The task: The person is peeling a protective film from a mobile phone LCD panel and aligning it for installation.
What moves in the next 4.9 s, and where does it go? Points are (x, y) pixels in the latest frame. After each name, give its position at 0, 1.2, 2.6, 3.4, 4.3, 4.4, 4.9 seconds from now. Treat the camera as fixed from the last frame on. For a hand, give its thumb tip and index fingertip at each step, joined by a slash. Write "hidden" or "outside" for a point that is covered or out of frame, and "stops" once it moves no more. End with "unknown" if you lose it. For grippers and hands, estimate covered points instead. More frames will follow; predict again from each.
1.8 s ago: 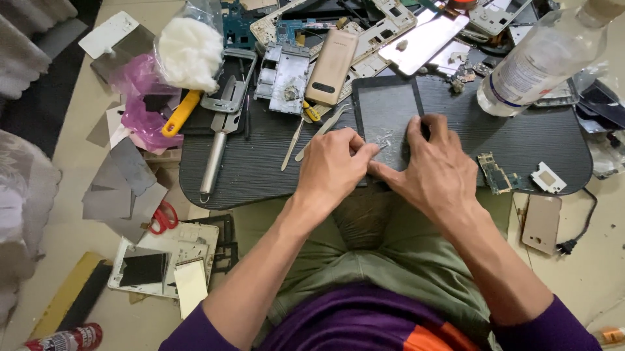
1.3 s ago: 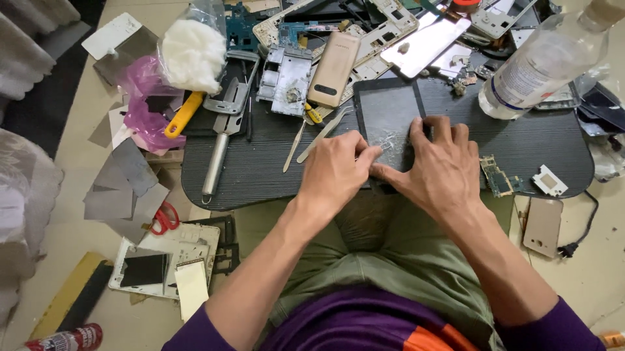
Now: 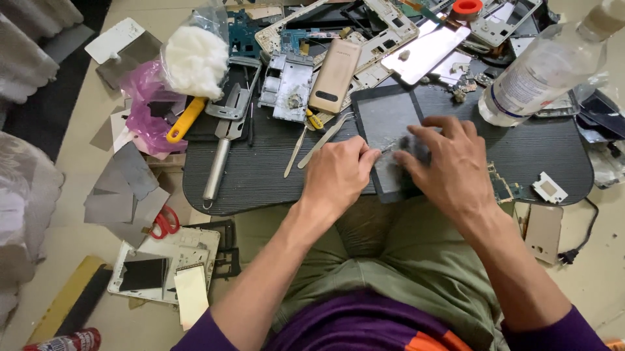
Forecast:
black-framed LCD panel: (393, 142) (393, 142) (393, 142) (405, 144) (405, 146) (415, 147) (413, 138)
clear protective film: (391, 140) (391, 140) (391, 140) (405, 144) (406, 146) (414, 146) (414, 139)
fine-tipped metal tweezers: (385, 149) (385, 148) (355, 152) (361, 150) (358, 148) (353, 154) (342, 152)
left hand: (373, 152)/(363, 168) (371, 151)/(363, 168) (360, 156)/(350, 165) (354, 142)/(368, 162) (379, 153)/(363, 152) (371, 160)/(355, 158) (360, 158)/(355, 158)
right hand: (400, 156)/(413, 128) (397, 141)/(401, 139) (303, 85)/(296, 78) (391, 169)/(432, 137) (380, 201)/(433, 128) (378, 200)/(440, 125) (408, 172)/(446, 107)

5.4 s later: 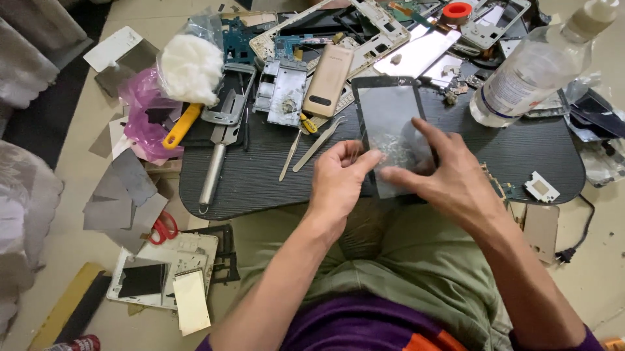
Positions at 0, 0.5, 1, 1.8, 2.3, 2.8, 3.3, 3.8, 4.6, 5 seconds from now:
fine-tipped metal tweezers: (355, 156) (345, 159) (386, 154) hidden hidden (385, 153) (379, 158) stops
left hand: (376, 156)/(371, 150) (359, 134)/(362, 143) (384, 159)/(371, 175) (377, 156)/(364, 166) (380, 150)/(369, 160) (381, 156)/(370, 160) (374, 164)/(365, 165) (376, 162)/(370, 166) stops
right hand: (385, 177)/(415, 120) (378, 171)/(407, 130) (386, 167)/(403, 130) (383, 168)/(403, 131) (382, 168)/(400, 132) (379, 173)/(411, 125) (372, 181)/(406, 131) stops

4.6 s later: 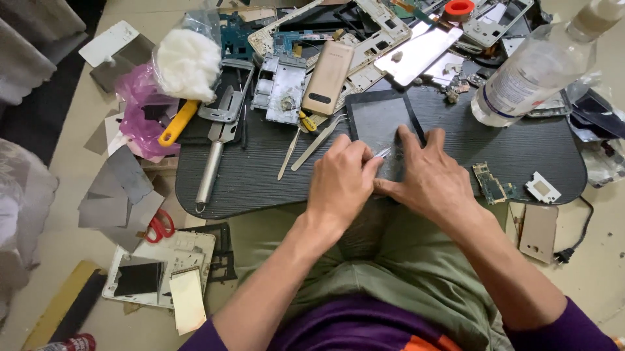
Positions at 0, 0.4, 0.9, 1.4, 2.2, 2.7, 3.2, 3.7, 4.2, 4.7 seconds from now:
fine-tipped metal tweezers: (382, 154) (378, 156) (382, 152) (379, 155) (375, 159) hidden hidden hidden hidden (366, 160)
left hand: (380, 161)/(368, 164) (376, 163)/(368, 162) (381, 155)/(373, 155) (384, 161)/(383, 157) (371, 169)/(368, 164) (377, 170)/(379, 165) (380, 170)/(386, 161) (381, 168)/(389, 160) (388, 170)/(390, 165) (368, 164)/(366, 165)
right hand: (372, 180)/(407, 133) (370, 180)/(407, 130) (374, 180)/(405, 128) (391, 173)/(407, 126) (367, 173)/(408, 133) (376, 175)/(409, 127) (395, 167)/(407, 127) (401, 168)/(409, 129) (391, 171)/(408, 129) (365, 171)/(413, 128)

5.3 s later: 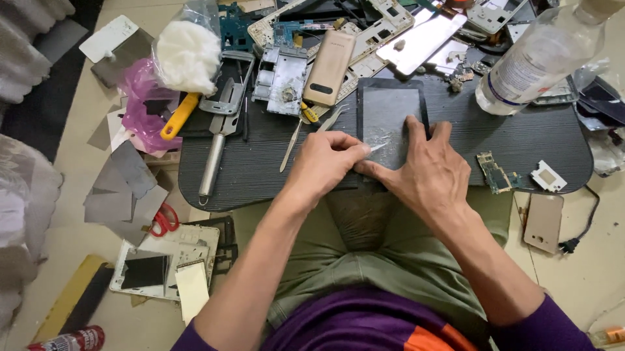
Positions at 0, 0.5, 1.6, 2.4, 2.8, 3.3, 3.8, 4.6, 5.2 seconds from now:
fine-tipped metal tweezers: (374, 148) (376, 144) (388, 142) (371, 140) (372, 140) (372, 141) (374, 139) (372, 140) (354, 154)
left hand: (365, 152)/(365, 152) (368, 153)/(371, 150) (374, 154)/(381, 151) (372, 147)/(365, 141) (374, 148)/(366, 142) (373, 150)/(362, 137) (372, 149)/(364, 143) (372, 147)/(363, 141) (362, 156)/(354, 149)
right hand: (359, 166)/(411, 119) (360, 164)/(408, 121) (363, 161)/(391, 138) (408, 149)/(402, 142) (407, 141)/(401, 143) (404, 140)/(399, 141) (405, 142)/(405, 143) (421, 128)/(418, 125) (310, 96)/(313, 87)

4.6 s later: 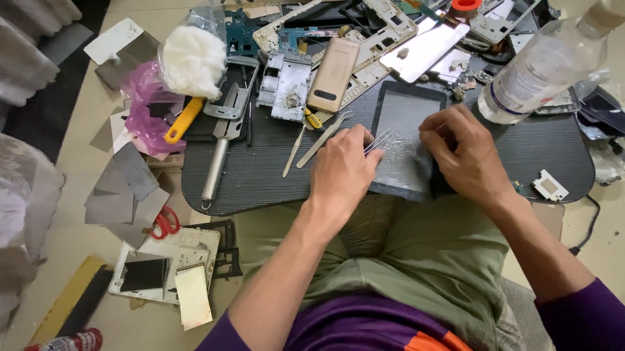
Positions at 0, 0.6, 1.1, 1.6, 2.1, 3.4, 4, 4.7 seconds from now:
fine-tipped metal tweezers: (377, 143) (359, 157) (355, 154) (369, 146) (367, 149) (386, 158) (389, 156) (388, 153)
left hand: (377, 151)/(368, 144) (366, 160)/(358, 153) (361, 157)/(356, 155) (373, 150)/(366, 154) (374, 154)/(373, 156) (387, 163)/(383, 173) (390, 161)/(384, 171) (385, 159)/(378, 169)
right hand: (425, 133)/(423, 130) (317, 99)/(320, 90) (299, 90)/(291, 79) (410, 171)/(448, 142) (399, 168)/(422, 118) (396, 162)/(407, 131) stops

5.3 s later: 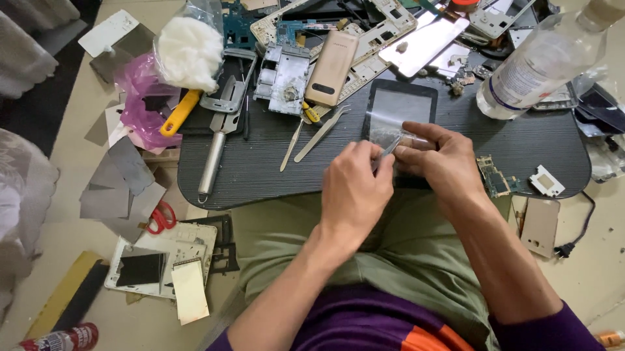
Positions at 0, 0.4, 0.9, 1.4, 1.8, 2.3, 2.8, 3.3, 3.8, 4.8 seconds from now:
left hand: (387, 159)/(378, 163) (387, 155)/(380, 163) (387, 148)/(378, 156) (390, 151)/(383, 155) (387, 152)/(380, 151) (381, 145)/(378, 155) (381, 146)/(382, 157) (379, 148)/(377, 158) (381, 151)/(376, 164) (390, 145)/(385, 159)

